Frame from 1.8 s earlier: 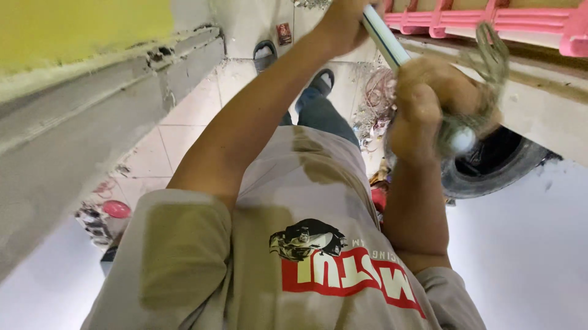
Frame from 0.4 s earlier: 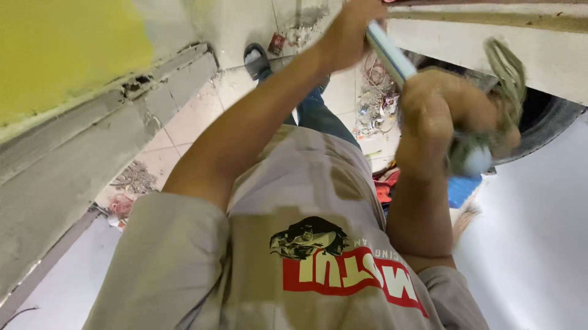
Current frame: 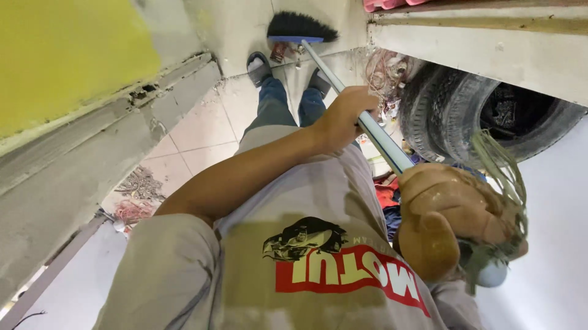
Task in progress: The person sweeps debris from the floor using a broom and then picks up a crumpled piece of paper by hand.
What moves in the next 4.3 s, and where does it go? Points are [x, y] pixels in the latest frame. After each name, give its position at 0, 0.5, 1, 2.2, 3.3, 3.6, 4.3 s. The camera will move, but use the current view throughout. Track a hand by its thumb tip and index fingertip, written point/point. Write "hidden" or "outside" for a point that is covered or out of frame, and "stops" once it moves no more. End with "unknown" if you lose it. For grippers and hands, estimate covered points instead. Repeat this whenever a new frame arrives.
blue broom with black bristles: [354, 108] [386, 50] [387, 98] [342, 170] [365, 177] [365, 186] [385, 235]
left hand: [372, 124]/[369, 117] [387, 46]/[385, 41] [397, 98]/[395, 91] [346, 140]/[346, 138] [372, 138]/[365, 139] [364, 158]/[364, 159] [388, 225]/[390, 224]
right hand: [433, 211]/[437, 219] [432, 154]/[437, 164] [479, 169]/[480, 190] [367, 246]/[371, 253] [375, 241]/[378, 246] [382, 256]/[378, 255] outside

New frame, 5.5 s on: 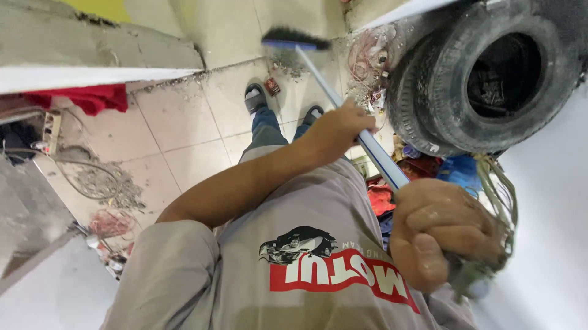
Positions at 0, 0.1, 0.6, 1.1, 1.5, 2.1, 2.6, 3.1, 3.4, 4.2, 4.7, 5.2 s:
blue broom with black bristles: [351, 121] [338, 101] [322, 104] [342, 166] [309, 171] [309, 203] [331, 202] [329, 186] [340, 217] [344, 217] [324, 191] [334, 207]
small red cardboard pack: [272, 86] [272, 86] [272, 86] [272, 86] [271, 101] [278, 133] stops
left hand: [364, 137]/[369, 133] [348, 114]/[356, 108] [333, 98]/[333, 96] [358, 163]/[361, 158] [332, 165]/[333, 163] [336, 197]/[335, 198] [345, 191]/[346, 193] [343, 173]/[342, 174] [355, 204]/[359, 203] [361, 206]/[363, 205] [337, 176]/[336, 178] [356, 197]/[357, 196]
right hand: [428, 235]/[429, 234] [386, 197]/[395, 200] [360, 152]/[357, 156] [389, 242]/[390, 240] [333, 238]/[336, 245] [344, 311]/[351, 314] [368, 274]/[369, 278] [361, 254]/[363, 254] [387, 308]/[391, 312] [392, 315]/[399, 319] [344, 266]/[352, 272] [391, 325]/[392, 327]

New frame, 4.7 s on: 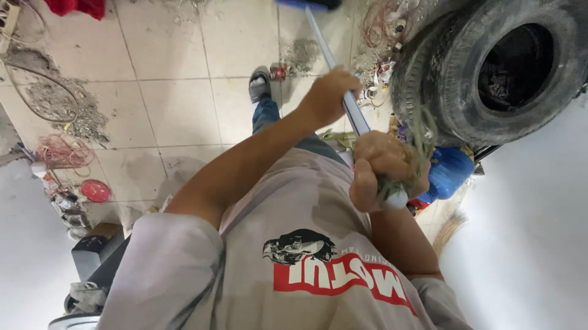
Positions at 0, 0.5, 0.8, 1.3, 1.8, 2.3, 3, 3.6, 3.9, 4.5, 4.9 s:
blue broom with black bristles: [344, 88] [357, 100] [335, 27] [346, 82] [355, 42] [354, 70] [370, 111] [362, 150] [352, 167] [309, 162] [321, 204]
small red cardboard pack: [277, 72] [277, 72] [277, 72] [277, 72] [277, 72] [277, 72] [277, 72] [284, 83] [279, 94] [263, 119] [276, 148]
left hand: [352, 94]/[350, 94] [373, 114]/[376, 112] [340, 24]/[340, 19] [349, 94]/[355, 83] [360, 60]/[367, 56] [351, 80]/[355, 71] [366, 111]/[370, 107] [361, 151]/[367, 146] [355, 168]/[364, 160] [316, 151]/[321, 147] [333, 191]/[336, 186]
right hand: [366, 160]/[374, 169] [426, 223]/[425, 227] [347, 77]/[352, 85] [392, 146]/[402, 153] [415, 138]/[419, 146] [396, 137]/[399, 147] [408, 203]/[418, 203] [424, 225]/[422, 228] [411, 275]/[414, 277] [333, 238]/[338, 244] [364, 311]/[370, 313]

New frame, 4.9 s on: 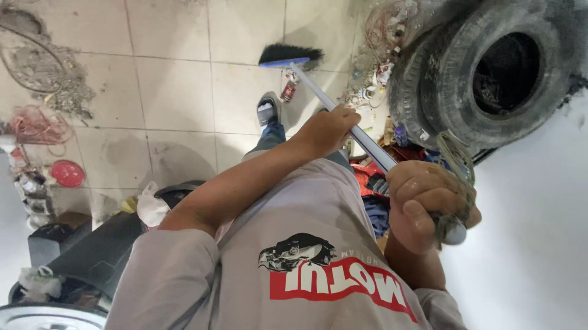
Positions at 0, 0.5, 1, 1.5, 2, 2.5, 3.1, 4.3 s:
blue broom with black bristles: [344, 121] [352, 72] [345, 91] [321, 82] [378, 83] [460, 74] [405, 114] [477, 82]
small red cardboard pack: [288, 91] [297, 89] [303, 87] stops
left hand: [349, 134]/[352, 126] [346, 76]/[354, 75] [340, 107]/[345, 97] [324, 103]/[321, 92] [369, 97]/[367, 90] [437, 89]/[437, 83] [388, 130]/[387, 123] [434, 91]/[436, 87]
right hand: [407, 202]/[413, 209] [383, 125]/[388, 132] [445, 142]/[416, 152] [428, 121]/[417, 141] [507, 108]/[515, 105] outside outside outside

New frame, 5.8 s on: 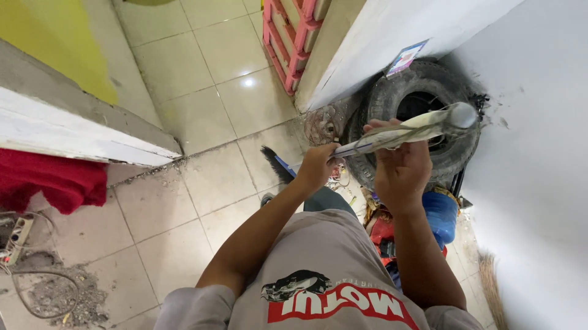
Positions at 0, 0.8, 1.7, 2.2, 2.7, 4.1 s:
blue broom with black bristles: [335, 153] [373, 96] [376, 31] [380, 15] [234, 104] [234, 104]
left hand: [343, 161]/[342, 151] [361, 115]/[365, 107] [368, 55]/[368, 49] [374, 38]/[373, 26] [362, 48]/[363, 28] [341, 157]/[350, 144]
right hand: [379, 143]/[389, 126] [394, 88]/[410, 73] [388, 17]/[401, 1] outside [385, 22]/[402, 3] [373, 195]/[390, 186]

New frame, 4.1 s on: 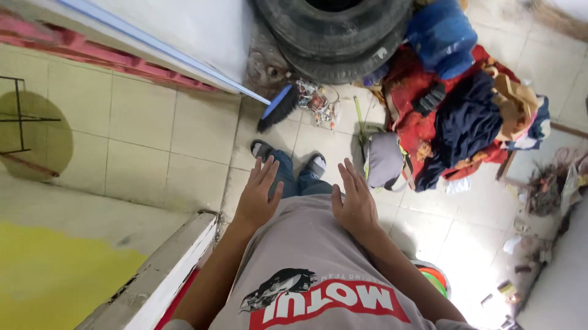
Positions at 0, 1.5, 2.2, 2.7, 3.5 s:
crumpled piece of paper: [307, 93] [307, 93] [307, 93] [310, 93] [313, 105]
left hand: [281, 187]/[277, 164] [300, 147]/[300, 139] [311, 116]/[311, 95] [307, 106]/[311, 97] [304, 111]/[309, 106]
right hand: [336, 189]/[342, 167] [322, 148]/[329, 138] [323, 114]/[323, 96] [313, 107]/[320, 96] [312, 113]/[314, 107]

